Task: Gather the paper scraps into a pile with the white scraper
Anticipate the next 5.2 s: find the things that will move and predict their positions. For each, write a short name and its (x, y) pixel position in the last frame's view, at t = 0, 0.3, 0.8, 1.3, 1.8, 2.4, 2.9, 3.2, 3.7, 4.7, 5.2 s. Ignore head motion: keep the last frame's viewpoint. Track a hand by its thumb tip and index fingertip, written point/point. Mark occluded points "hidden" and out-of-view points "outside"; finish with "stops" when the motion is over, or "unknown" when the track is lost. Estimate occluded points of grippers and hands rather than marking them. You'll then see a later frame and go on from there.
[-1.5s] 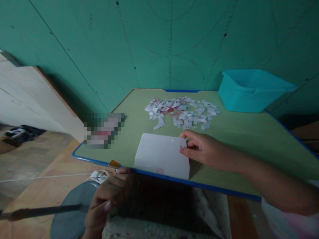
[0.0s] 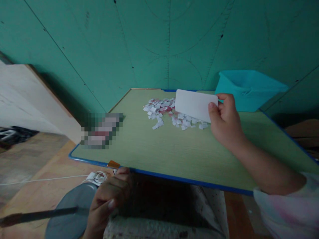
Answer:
white plastic scraper: (196, 106) (186, 109) (187, 110) (187, 114) (185, 116) (182, 118) (181, 120) (177, 127) (187, 116) (180, 119) (177, 128)
small pink paper scrap: hidden hidden (165, 124) (163, 126) (156, 150) stops
small pink paper scrap: hidden hidden hidden hidden hidden hidden (159, 140) (159, 140) (159, 140) (159, 140) (157, 146)
left hand: (115, 204)/(118, 214) (117, 203)/(116, 215) (117, 201)/(117, 213) (119, 198)/(114, 211) (116, 201)/(118, 214) (116, 203)/(116, 206) (117, 203)/(116, 207) (117, 203)/(118, 207) (111, 202)/(115, 208) (114, 203)/(116, 209) unknown
right hand: (209, 104)/(209, 99) (199, 108)/(197, 104) (201, 109)/(201, 106) (204, 109)/(205, 107) (202, 111)/(201, 110) (198, 111)/(197, 110) (197, 112)/(196, 112) (192, 115)/(191, 116) (204, 109)/(203, 107) (196, 115)/(196, 113) (193, 118)/(192, 116)

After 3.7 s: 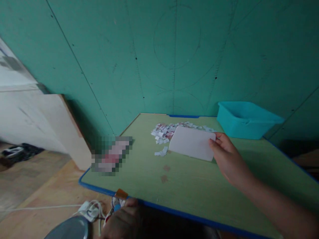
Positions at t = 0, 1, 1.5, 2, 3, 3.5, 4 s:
white plastic scraper: (193, 143) (187, 147) (185, 155) (189, 146) (180, 164) (173, 178) (173, 183)
small pink paper scrap: (164, 179) (164, 179) (164, 179) (164, 179) (165, 192) (164, 202) (162, 208)
small pink paper scrap: (166, 168) (166, 168) (165, 175) (164, 175) (165, 190) (164, 199) (163, 205)
right hand: (208, 139)/(207, 136) (202, 144)/(201, 142) (199, 146)/(198, 144) (203, 142)/(203, 139) (192, 151)/(191, 149) (186, 167)/(186, 163) (186, 173)/(186, 171)

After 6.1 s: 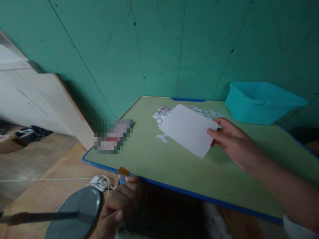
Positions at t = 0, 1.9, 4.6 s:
white plastic scraper: (190, 130) (170, 142) (193, 136)
right hand: (206, 130)/(206, 128) (187, 149)/(179, 147) (209, 134)/(214, 144)

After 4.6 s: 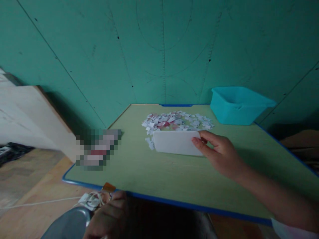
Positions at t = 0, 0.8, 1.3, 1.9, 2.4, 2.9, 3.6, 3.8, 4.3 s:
white plastic scraper: (178, 143) (179, 139) (172, 157) (170, 176) (170, 178) (169, 177) (170, 181) (175, 157) (186, 133)
left hand: outside outside (108, 237)/outside outside (108, 238)/outside outside outside outside outside
right hand: (192, 140)/(198, 149) (193, 136)/(201, 145) (186, 150)/(191, 156) (183, 166)/(186, 172) (183, 171)/(185, 175) (182, 170)/(184, 173) (185, 171)/(186, 175) (190, 150)/(189, 152) (197, 129)/(198, 132)

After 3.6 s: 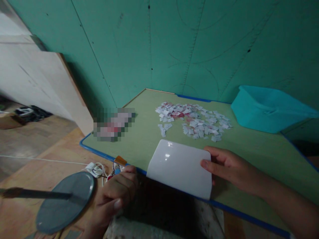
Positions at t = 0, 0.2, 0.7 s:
white plastic scraper: (181, 168) (189, 147) (203, 127)
right hand: (200, 162)/(199, 167) (209, 143)/(205, 146) (218, 125)/(217, 129)

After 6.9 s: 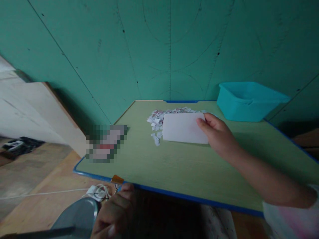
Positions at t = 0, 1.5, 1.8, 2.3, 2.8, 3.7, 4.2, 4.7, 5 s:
white plastic scraper: (185, 128) (179, 138) (181, 131) (181, 130) (179, 134) (168, 156) (172, 159) (173, 166) (173, 166)
left hand: (118, 230)/outside (117, 233)/outside (119, 230)/outside (118, 233)/outside (119, 229)/outside (116, 233)/(119, 234) (118, 225)/(120, 234) (117, 229)/(125, 236) (115, 229)/(125, 233)
right hand: (196, 120)/(196, 125) (188, 127)/(189, 131) (191, 124)/(193, 128) (192, 123)/(191, 126) (189, 127)/(189, 129) (180, 145)/(184, 150) (182, 151)/(187, 155) (184, 157)/(191, 161) (184, 157)/(189, 161)

